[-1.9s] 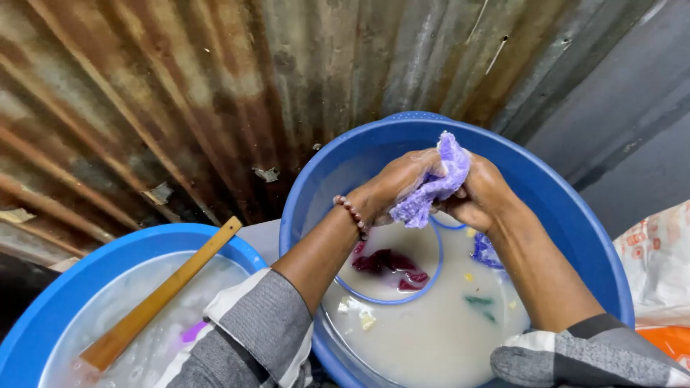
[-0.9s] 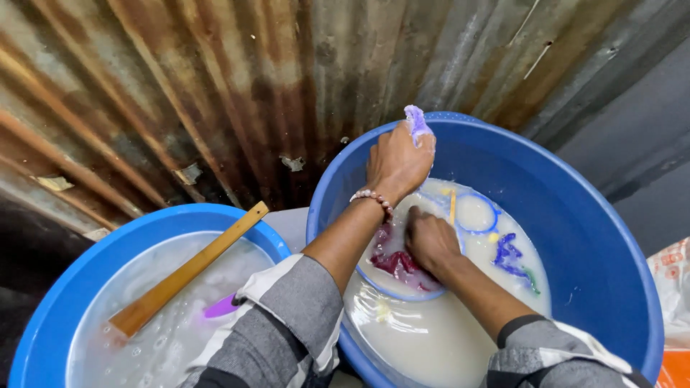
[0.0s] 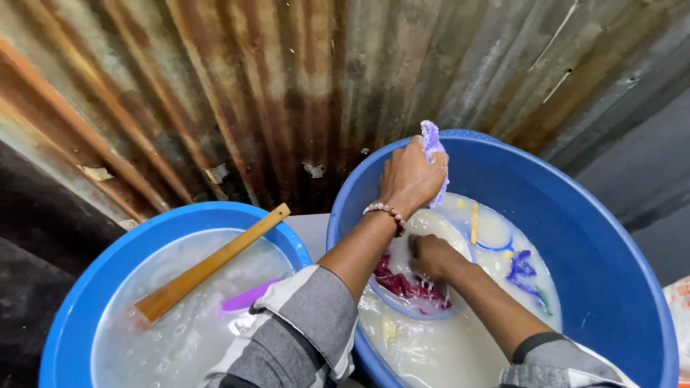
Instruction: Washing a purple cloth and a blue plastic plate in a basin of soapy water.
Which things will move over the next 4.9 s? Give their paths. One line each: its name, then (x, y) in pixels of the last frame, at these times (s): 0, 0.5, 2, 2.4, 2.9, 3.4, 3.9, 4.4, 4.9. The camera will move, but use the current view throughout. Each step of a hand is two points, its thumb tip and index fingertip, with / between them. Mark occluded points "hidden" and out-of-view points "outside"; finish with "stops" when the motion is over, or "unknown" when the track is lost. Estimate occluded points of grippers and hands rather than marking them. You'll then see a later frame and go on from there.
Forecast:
purple cloth: (433, 145) (420, 196) (460, 201) (525, 171) (527, 176) (523, 180) (555, 166) (496, 175) (508, 163)
metal whisk beater: hidden (456, 206) hidden hidden hidden hidden (504, 281) (472, 195) (491, 172)
left hand: (435, 155)/(427, 153) (415, 216)/(402, 202) (440, 188)/(448, 182) (497, 371)/(503, 317) (472, 346)/(461, 346) (473, 319)/(470, 313) (503, 276)/(493, 275) (483, 180)/(486, 197) (486, 169)/(492, 176)
right hand: (411, 262)/(415, 258) (468, 206)/(470, 216) (438, 231)/(433, 198) (522, 183)/(510, 167) (523, 187)/(513, 173) (523, 193)/(515, 184) (544, 168)/(543, 166) (502, 181)/(498, 164) (521, 168)/(507, 142)

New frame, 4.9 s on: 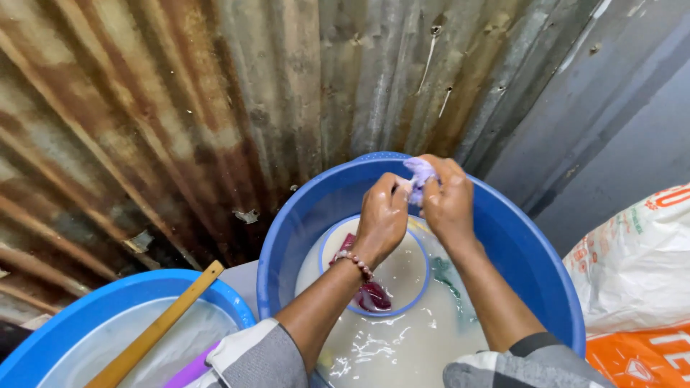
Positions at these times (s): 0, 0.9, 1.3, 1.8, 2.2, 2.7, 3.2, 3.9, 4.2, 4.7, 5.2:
purple cloth: (419, 177) (423, 159) (417, 171) (430, 166) (428, 159) (388, 193) (413, 185) (411, 192) (390, 198) (380, 203) (410, 177)
metal whisk beater: (406, 188) (408, 181) (404, 178) (407, 197) (401, 190) (388, 166) (405, 162) (382, 175) (371, 165) (368, 168) (395, 170)
left hand: (402, 186)/(409, 191) (400, 181)/(412, 183) (408, 186)/(405, 189) (411, 184)/(408, 185) (406, 176)/(410, 175) (386, 172)/(397, 165) (405, 167)/(420, 156) (372, 143)/(385, 145) (369, 142)/(371, 149) (369, 144)/(367, 152) (396, 153)/(401, 169)
right hand: (431, 180)/(414, 158) (445, 150)/(436, 155) (420, 166)/(427, 176) (441, 164)/(442, 160) (439, 156)/(443, 162) (390, 196)/(391, 195) (420, 177)/(417, 181) (411, 183)/(405, 184) (388, 192)/(390, 191) (371, 193)/(379, 193) (415, 168)/(408, 172)

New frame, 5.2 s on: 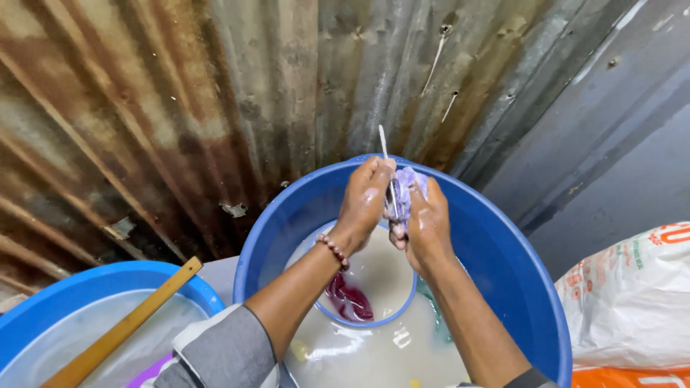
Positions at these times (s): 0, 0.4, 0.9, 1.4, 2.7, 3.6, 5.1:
purple cloth: (405, 192) (383, 198) (378, 206) (376, 211) (383, 215) (395, 213) (386, 216)
metal whisk beater: (390, 183) (359, 172) (370, 178) (368, 182) (364, 205) (348, 192) (366, 189)
left hand: (392, 167)/(396, 183) (355, 150)/(361, 168) (375, 157)/(382, 171) (372, 160)/(380, 171) (365, 153)/(375, 174) (335, 146)/(344, 167) (365, 154)/(376, 173)
right hand: (411, 183)/(404, 186) (387, 183)/(383, 192) (376, 196)/(372, 207) (376, 199)/(368, 207) (370, 201)/(376, 202) (379, 209)/(382, 203) (374, 213)/(370, 201)

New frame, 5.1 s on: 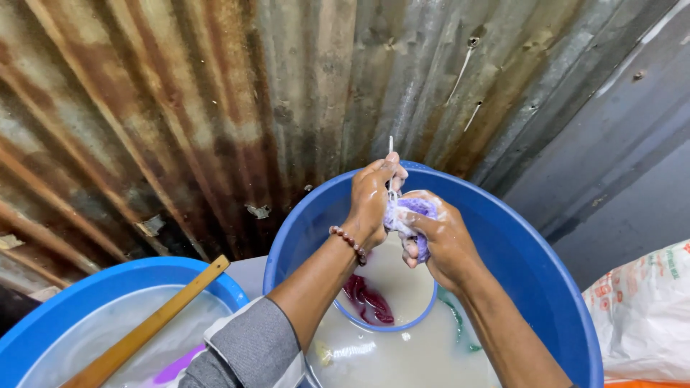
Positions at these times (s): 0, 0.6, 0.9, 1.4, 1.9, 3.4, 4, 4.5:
purple cloth: (412, 218) (411, 228) (427, 212) (428, 213) (446, 203) (432, 211) (415, 218) (415, 223)
metal whisk beater: (391, 191) (402, 203) (394, 198) (414, 184) (413, 191) (417, 185) (409, 187) (417, 196)
left hand: (392, 157)/(401, 175) (420, 166)/(426, 187) (402, 157)/(416, 170) (419, 171)/(428, 190) (416, 167)/(432, 172) (417, 161)/(435, 165) (408, 174)/(430, 172) (420, 190)/(439, 183)
right hand: (400, 214)/(397, 202) (415, 241)/(404, 239) (429, 215)/(417, 207) (425, 209)/(420, 198) (449, 199)/(446, 187) (423, 202)/(421, 194) (408, 217)/(406, 204) (419, 233)/(401, 230)

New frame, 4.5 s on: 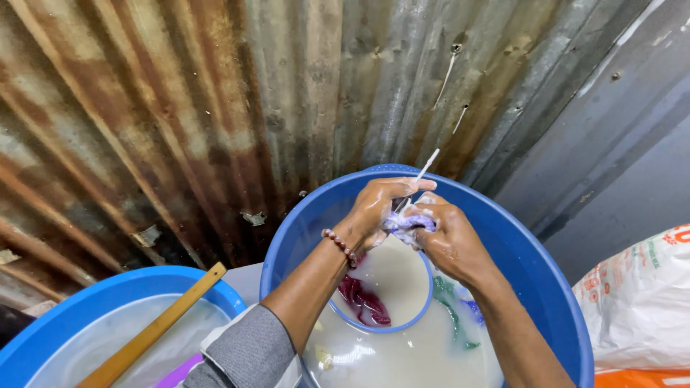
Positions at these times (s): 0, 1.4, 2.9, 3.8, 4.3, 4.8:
purple cloth: (409, 223) (442, 209) (402, 231) (438, 211) (418, 214) (418, 215)
metal whisk beater: (410, 197) (406, 186) (399, 198) (416, 195) (398, 193) (394, 193)
left hand: (413, 191)/(431, 184) (406, 175)/(425, 169) (406, 173)/(420, 180) (416, 179)/(430, 180) (406, 171)/(424, 180) (399, 160)/(413, 175)
right hand: (413, 233)/(395, 230) (443, 208)/(439, 191) (405, 236)/(397, 236) (441, 208)/(445, 191) (413, 211)/(413, 199) (414, 216)/(406, 208)

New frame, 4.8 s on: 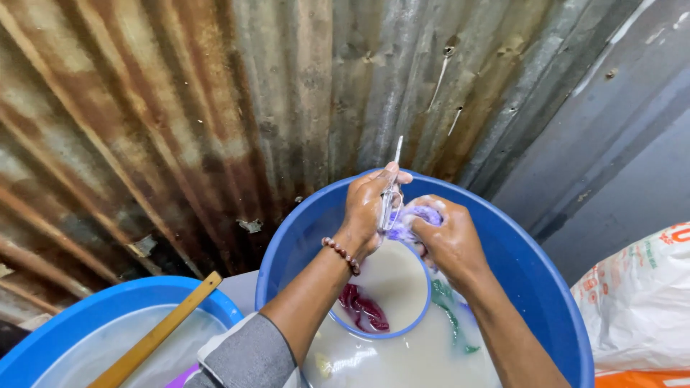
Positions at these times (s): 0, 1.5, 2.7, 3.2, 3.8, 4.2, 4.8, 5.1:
purple cloth: (414, 220) (411, 232) (421, 221) (419, 219) (416, 225) (405, 230) (409, 251) (407, 245)
metal whisk beater: (389, 198) (389, 210) (393, 217) (390, 218) (387, 216) (386, 217) (392, 229) (388, 224)
left hand: (394, 166)/(408, 180) (397, 161)/(411, 183) (391, 166)/(400, 192) (390, 167)/(400, 192) (388, 164)/(401, 183) (389, 165)/(402, 183) (400, 172)/(409, 195) (395, 167)/(405, 188)
right hand: (410, 221)/(402, 214) (404, 225)/(401, 208) (407, 215)/(409, 212) (404, 215)/(407, 214) (406, 217)/(406, 214) (406, 219)/(399, 212) (399, 243)/(399, 253) (403, 243)/(395, 243)

